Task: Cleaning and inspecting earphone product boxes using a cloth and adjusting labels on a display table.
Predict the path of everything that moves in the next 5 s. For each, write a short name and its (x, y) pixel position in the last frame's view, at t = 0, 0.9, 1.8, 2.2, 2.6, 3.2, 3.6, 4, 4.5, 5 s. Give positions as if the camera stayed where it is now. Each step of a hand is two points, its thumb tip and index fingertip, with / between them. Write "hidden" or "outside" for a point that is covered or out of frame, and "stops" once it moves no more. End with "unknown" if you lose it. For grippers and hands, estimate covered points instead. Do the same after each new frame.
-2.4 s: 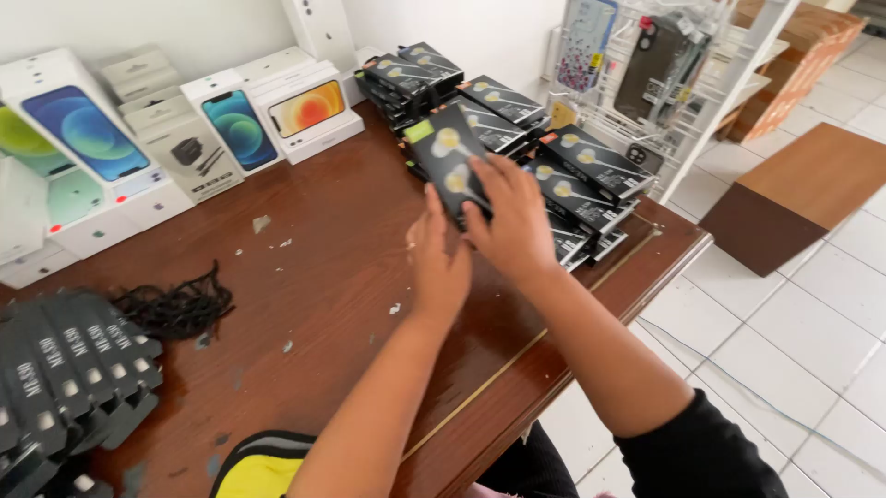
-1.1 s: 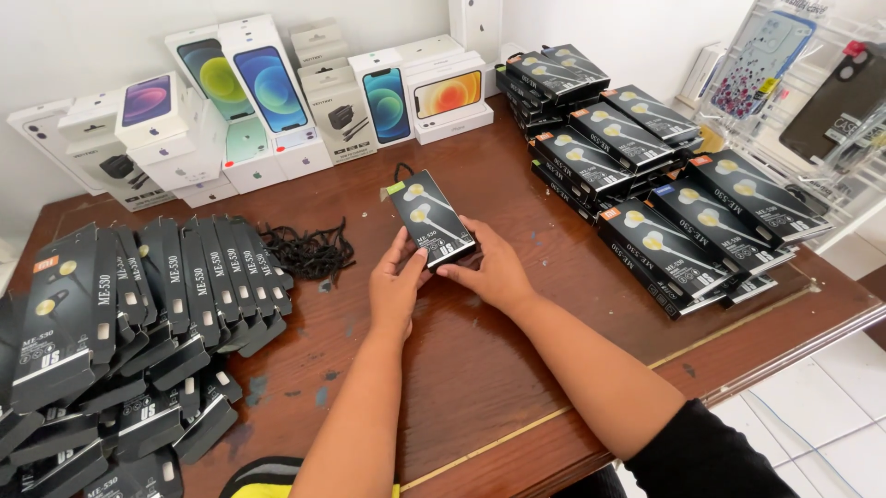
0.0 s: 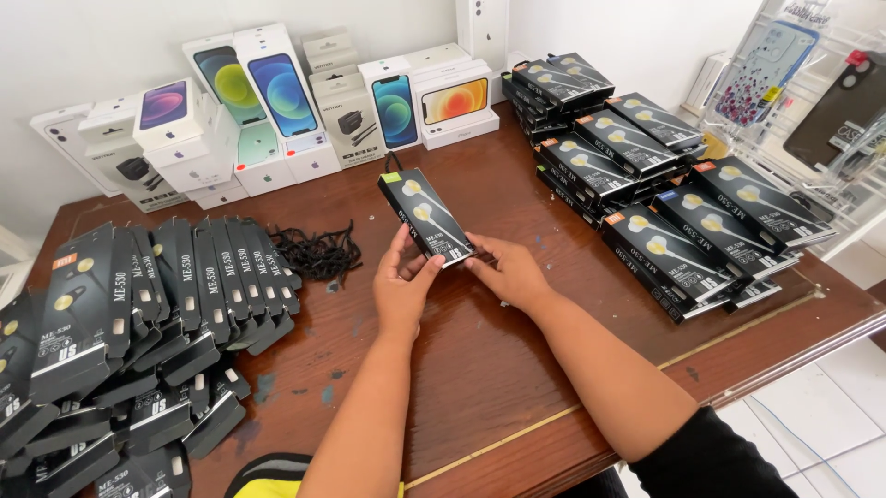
black earphone box with green label: (425, 217) (439, 217) (449, 199) (450, 214) (444, 206) (502, 219) (500, 221) (493, 223) (493, 216) (453, 245)
short black cord handle: (392, 162) (416, 172) (459, 129) (480, 169) (450, 144) hidden hidden hidden (555, 183) (509, 239)
left hand: (439, 258)/(402, 226) (424, 251)/(419, 240) (451, 263)/(425, 233) (434, 248)/(413, 230) (430, 256)/(414, 234) (451, 270)/(470, 252) (446, 268)/(466, 256) (436, 265)/(457, 252) (444, 266)/(447, 249) (433, 274)/(410, 218)
right hand: (465, 262)/(462, 232) (470, 247)/(474, 226) (455, 262)/(457, 237) (456, 265)/(459, 241) (470, 246)/(469, 244) (471, 237)/(474, 227) (490, 224)/(495, 214) (531, 201)/(513, 208) (529, 213)/(531, 184) (475, 286)/(475, 200)

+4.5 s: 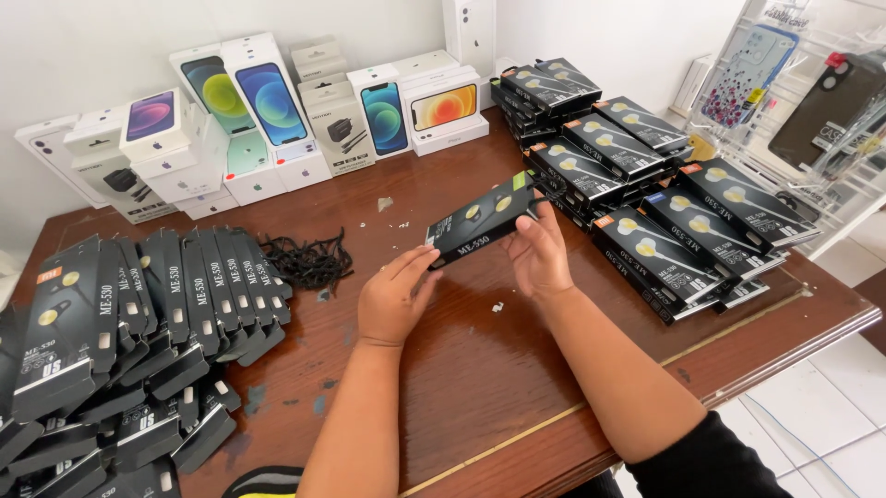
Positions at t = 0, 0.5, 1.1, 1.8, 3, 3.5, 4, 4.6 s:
black earphone box with green label: (483, 220) (444, 250) (432, 263) (432, 274) (438, 231) (469, 226) (469, 210) (490, 234)
short black cord handle: (544, 187) (500, 243) (477, 268) (487, 300) (513, 227) (501, 181) (488, 135) (521, 168)
left hand: (435, 271)/(438, 254) (425, 279)/(401, 224) (412, 275)/(397, 224) (407, 270)/(395, 230) (368, 251)/(371, 232) (413, 264)/(407, 250) (454, 285)/(440, 244) (465, 309)/(449, 247)
right hand: (519, 217)/(521, 188) (465, 291)/(464, 205) (465, 301)/(445, 230) (468, 280)/(450, 252) (488, 234)/(484, 210) (507, 218)/(508, 182) (452, 262)/(489, 194) (495, 227)/(533, 175)

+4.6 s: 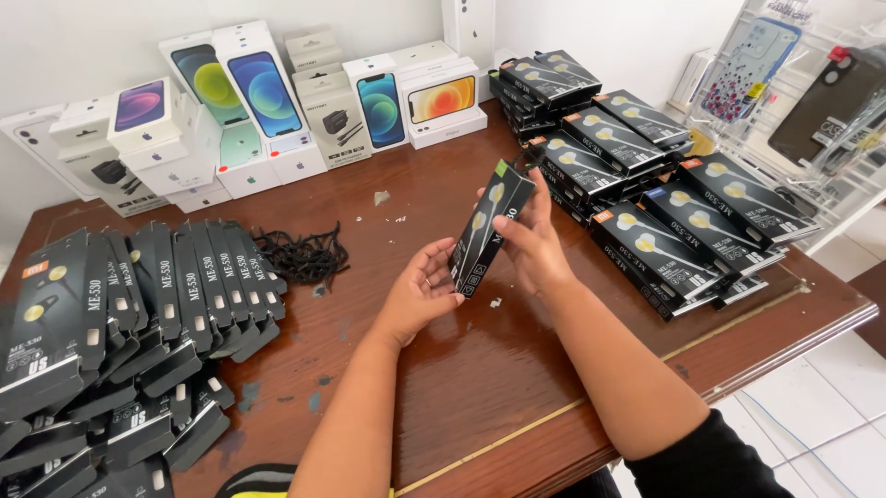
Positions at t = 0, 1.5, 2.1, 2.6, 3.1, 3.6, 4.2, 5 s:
black earphone box with green label: (490, 228) (497, 245) (500, 247) (483, 227) (463, 222) (467, 234) (463, 241) (443, 244)
short black cord handle: (522, 162) (510, 201) (499, 178) (469, 153) (444, 149) (471, 198) (483, 223) (492, 221)
left hand: (464, 303)/(449, 241) (462, 282)/(461, 250) (477, 311)/(464, 243) (473, 303)/(450, 233) (459, 291)/(429, 221) (440, 272)/(427, 222) (435, 272)/(433, 225) (453, 265)/(419, 218)
right hand: (496, 221)/(533, 169) (529, 200)/(502, 203) (529, 192)/(490, 201) (512, 197)/(485, 223) (485, 216)/(470, 210) (472, 258)/(468, 237) (468, 254)/(464, 223) (461, 268)/(469, 241)

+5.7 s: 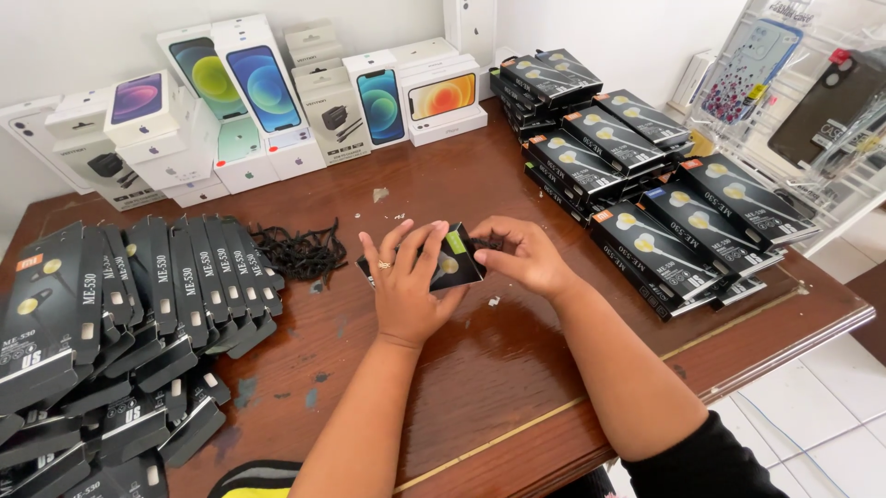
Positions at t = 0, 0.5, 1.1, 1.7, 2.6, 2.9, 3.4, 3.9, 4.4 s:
black earphone box with green label: (432, 259) (420, 259) (422, 256) (446, 256) (467, 252) (463, 244) (447, 239) (454, 224) (463, 222)
short black cord handle: (487, 243) (491, 250) (495, 244) (458, 253) (471, 235) (443, 225) (465, 248) (439, 224) (443, 222)
left hand: (470, 270)/(446, 224) (463, 271)/(454, 231) (464, 270)/(448, 230) (450, 270)/(423, 250) (452, 263)/(437, 250) (437, 251)/(426, 257) (453, 257)/(448, 254) (450, 252)/(443, 244) (458, 256)/(452, 248)
right hand: (472, 254)/(470, 246) (473, 265)/(469, 242) (484, 254)/(463, 232) (475, 255)/(461, 251) (471, 238)/(471, 221) (466, 253)/(473, 210) (494, 222)/(501, 184) (461, 245)/(463, 237) (461, 246)/(467, 249)

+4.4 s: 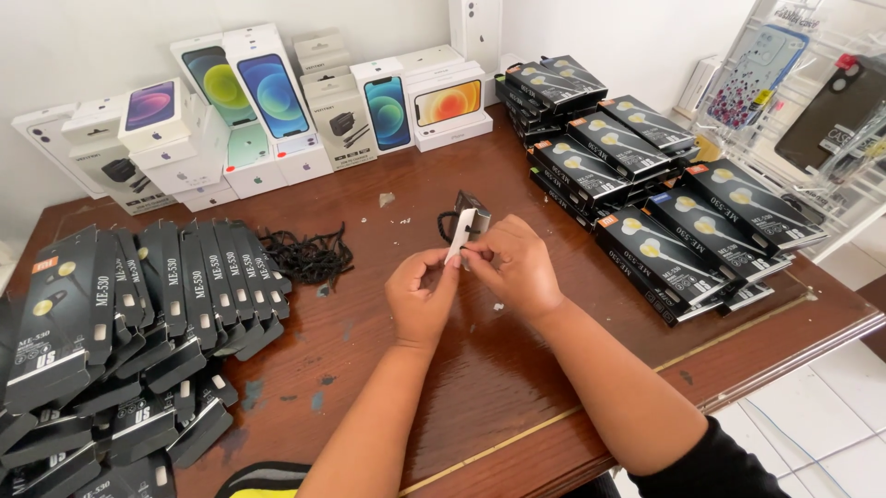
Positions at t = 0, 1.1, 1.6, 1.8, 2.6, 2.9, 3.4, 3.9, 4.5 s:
black earphone box with green label: (467, 225) (459, 231) (455, 234) (456, 233) (462, 234) (451, 250) (459, 228) (440, 230) (418, 235)
short black cord handle: (447, 225) (436, 233) (437, 232) (441, 233) (435, 229) (413, 219) (339, 235) hidden hidden
left hand: (462, 259)/(456, 251) (452, 256)/(451, 256) (454, 253)/(448, 261) (457, 256)/(450, 261) (454, 255)/(450, 259) (423, 247)/(426, 248) (339, 246)/(343, 234) (435, 251)/(429, 239) (454, 284)/(453, 221)
right hand: (465, 250)/(471, 252) (466, 249)/(467, 247) (464, 249)/(470, 251) (463, 248)/(465, 246) (462, 250)/(480, 246) (450, 288)/(461, 208) (454, 275)/(479, 194) (458, 282)/(469, 205) (470, 281)/(462, 211)

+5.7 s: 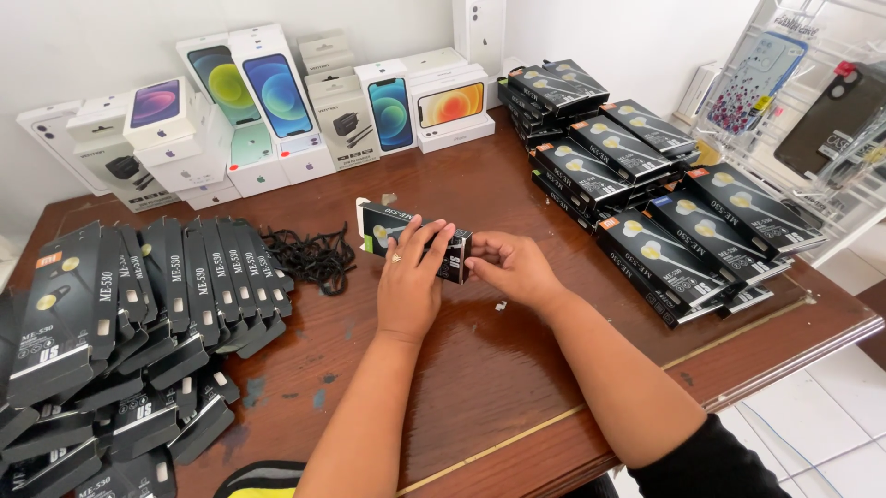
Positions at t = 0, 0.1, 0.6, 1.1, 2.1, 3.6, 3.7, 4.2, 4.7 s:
black earphone box with green label: (414, 241) (413, 240) (415, 241) (413, 240) (429, 201) (449, 223) (449, 226) (455, 248) (453, 245)
left hand: (432, 268)/(452, 225) (432, 267)/(452, 226) (431, 268)/(452, 227) (436, 265)/(459, 230) (452, 261)/(386, 215) (435, 260)/(401, 218) (438, 263)/(401, 221) (464, 275)/(424, 241) (443, 260)/(444, 250)
right hand: (468, 263)/(462, 244) (467, 263)/(461, 245) (468, 264)/(464, 247) (463, 267)/(468, 244) (477, 247)/(476, 231) (473, 250)/(479, 220) (472, 254)/(478, 223) (482, 262)/(483, 246) (454, 321)/(453, 313)

